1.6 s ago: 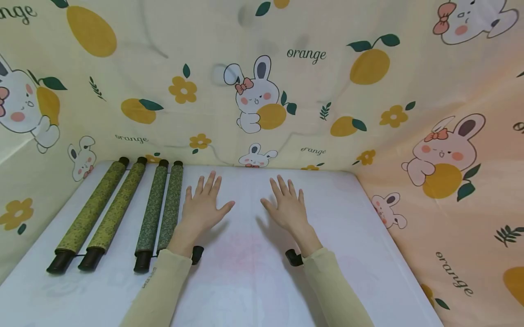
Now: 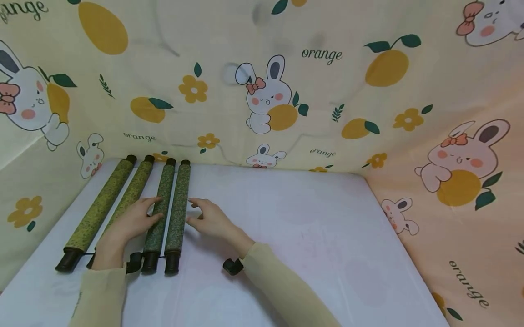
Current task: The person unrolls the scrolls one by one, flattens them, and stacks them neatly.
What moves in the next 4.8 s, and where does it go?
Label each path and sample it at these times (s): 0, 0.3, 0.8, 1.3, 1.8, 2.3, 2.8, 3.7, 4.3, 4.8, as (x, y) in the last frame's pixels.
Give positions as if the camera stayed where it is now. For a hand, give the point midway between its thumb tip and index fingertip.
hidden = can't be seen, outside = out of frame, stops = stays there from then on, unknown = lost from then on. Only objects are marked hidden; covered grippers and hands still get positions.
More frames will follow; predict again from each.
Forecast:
dark green patterned scroll: (169, 213) (169, 212) (169, 212) (178, 213) (214, 214) (245, 217) stops
left hand: (168, 206) (169, 207) (171, 208) (180, 208) (217, 209) (247, 212) (251, 216) (248, 220) (243, 219) (236, 219)
right hand: (192, 208) (183, 213) (174, 215) (183, 215) (221, 216) (252, 219) (253, 222) (259, 221) (263, 221) (267, 222)

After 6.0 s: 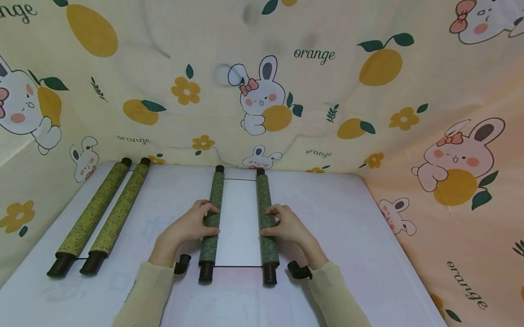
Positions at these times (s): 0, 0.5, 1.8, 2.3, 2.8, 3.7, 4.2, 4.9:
left hand: (224, 221) (221, 221) (212, 221) (211, 221) (210, 218) (201, 220) (192, 218) (187, 218)
right hand: (268, 223) (271, 223) (279, 222) (284, 222) (286, 220) (296, 224) (298, 225) (305, 225)

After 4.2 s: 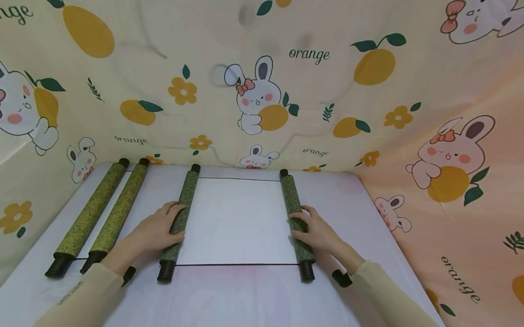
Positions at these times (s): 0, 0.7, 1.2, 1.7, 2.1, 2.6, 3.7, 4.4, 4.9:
left hand: (190, 218) (185, 218) (181, 220) (175, 219) (171, 218) (167, 221) (161, 220) (162, 218) (167, 215)
right hand: (296, 223) (303, 223) (306, 222) (314, 221) (319, 219) (324, 221) (327, 221) (324, 217) (322, 214)

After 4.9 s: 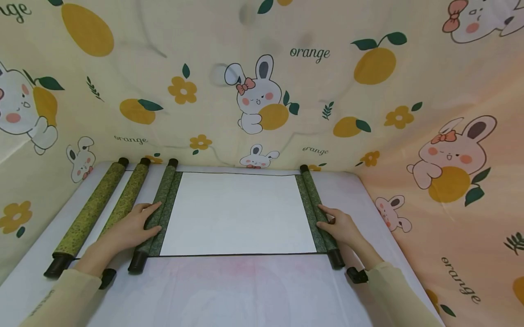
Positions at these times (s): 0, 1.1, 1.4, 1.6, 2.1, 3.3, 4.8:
yellow-green patterned scroll: (105, 212) (105, 212) (105, 212) (105, 212) (105, 212) (109, 212) (118, 196)
left hand: (167, 215) (157, 211) (142, 207) (129, 205) (106, 205) (100, 212) (111, 205)
right hand: (322, 214) (309, 203) (278, 192) (253, 188) (192, 191) unknown

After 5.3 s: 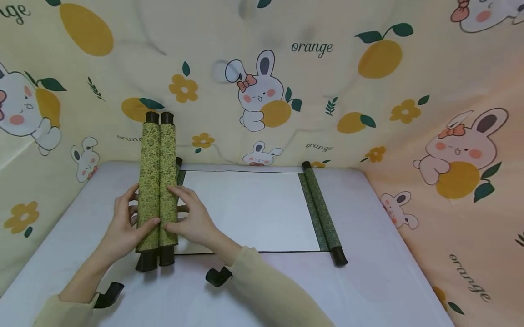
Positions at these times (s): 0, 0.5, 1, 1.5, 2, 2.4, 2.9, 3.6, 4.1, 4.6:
yellow-green patterned scroll: (158, 186) (215, 191) (246, 194) (242, 193) (244, 194) stops
left hand: (154, 201) (211, 207) (243, 208) (240, 193) (238, 193) (241, 196) (246, 201) (239, 198) stops
right hand: (170, 204) (225, 205) (256, 204) (253, 201) (257, 200) (259, 200) (253, 202) (259, 200) stops

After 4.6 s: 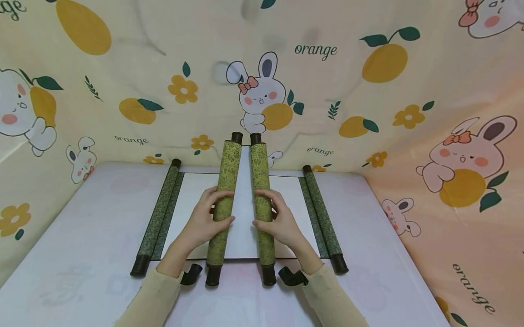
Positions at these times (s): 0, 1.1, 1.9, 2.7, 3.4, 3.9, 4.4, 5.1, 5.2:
left hand: (239, 205) (234, 202) (227, 197) (227, 199) (217, 196) (212, 196) (213, 200) stops
right hand: (259, 206) (266, 203) (274, 200) (272, 200) (277, 200) (279, 200) (282, 200) stops

